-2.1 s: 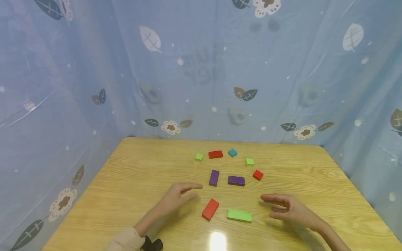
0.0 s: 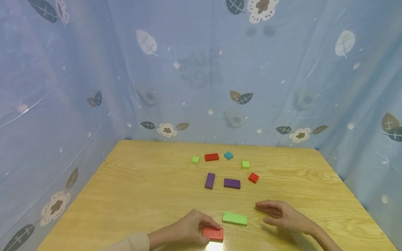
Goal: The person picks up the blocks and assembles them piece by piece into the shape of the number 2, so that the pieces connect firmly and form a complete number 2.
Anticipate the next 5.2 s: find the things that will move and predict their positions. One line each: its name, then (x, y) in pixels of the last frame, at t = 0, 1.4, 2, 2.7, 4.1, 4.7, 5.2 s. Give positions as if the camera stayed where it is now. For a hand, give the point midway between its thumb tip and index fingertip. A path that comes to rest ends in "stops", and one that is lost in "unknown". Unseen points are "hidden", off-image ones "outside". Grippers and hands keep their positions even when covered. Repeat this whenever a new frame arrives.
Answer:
long green block: (235, 219) (247, 224) (243, 233) (237, 237) stops
right hand: (262, 212) (248, 228) (245, 238) (237, 242) (234, 239) (236, 241) (232, 241)

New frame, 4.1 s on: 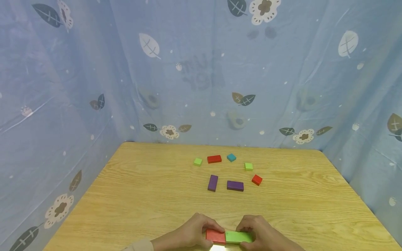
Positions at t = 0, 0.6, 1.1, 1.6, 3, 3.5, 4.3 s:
left hand: (219, 241) (219, 241) (219, 242) (217, 236) (211, 179) (215, 181) (214, 184)
right hand: (238, 242) (240, 244) (236, 244) (229, 244) (224, 242) stops

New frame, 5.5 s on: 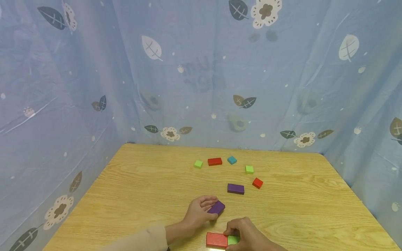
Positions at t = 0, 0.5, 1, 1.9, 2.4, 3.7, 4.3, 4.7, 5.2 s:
purple block: (216, 209) (219, 220) stops
left hand: (218, 209) (221, 220) (221, 221) (218, 227) (217, 237) stops
right hand: (225, 246) (225, 245) (224, 246) (224, 245) (224, 245) (248, 204) (244, 194) (240, 193) (238, 191)

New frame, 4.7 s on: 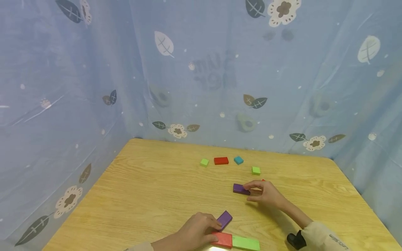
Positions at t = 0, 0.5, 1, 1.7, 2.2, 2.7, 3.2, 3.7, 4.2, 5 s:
purple block: (242, 190) (242, 189) (244, 191) (243, 200) (240, 204) (237, 210) (237, 210) (236, 206) stops
right hand: (247, 194) (244, 192) (246, 194) (245, 203) (241, 206) (239, 212) (237, 211) (236, 205) stops

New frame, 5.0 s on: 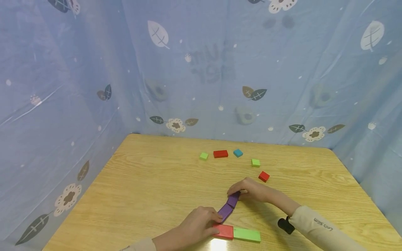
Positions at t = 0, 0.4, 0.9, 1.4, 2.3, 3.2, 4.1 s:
small red square block: (264, 176) (264, 176) (264, 176) (264, 176) (267, 174) (251, 172) (240, 178)
right hand: (233, 198) (233, 199) (240, 186) (267, 168) (267, 176) (253, 174) (241, 180)

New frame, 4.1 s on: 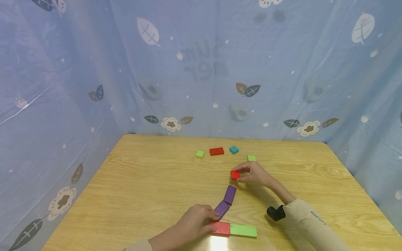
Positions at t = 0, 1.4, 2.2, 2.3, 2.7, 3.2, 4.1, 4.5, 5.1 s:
small green square block: (252, 159) (252, 159) (252, 159) (251, 159) (251, 155) (250, 151) (235, 156) (232, 164) (233, 169)
right hand: (236, 177) (233, 182) (249, 156) (249, 158) (251, 154) (249, 151) (233, 157) (231, 167) (232, 171)

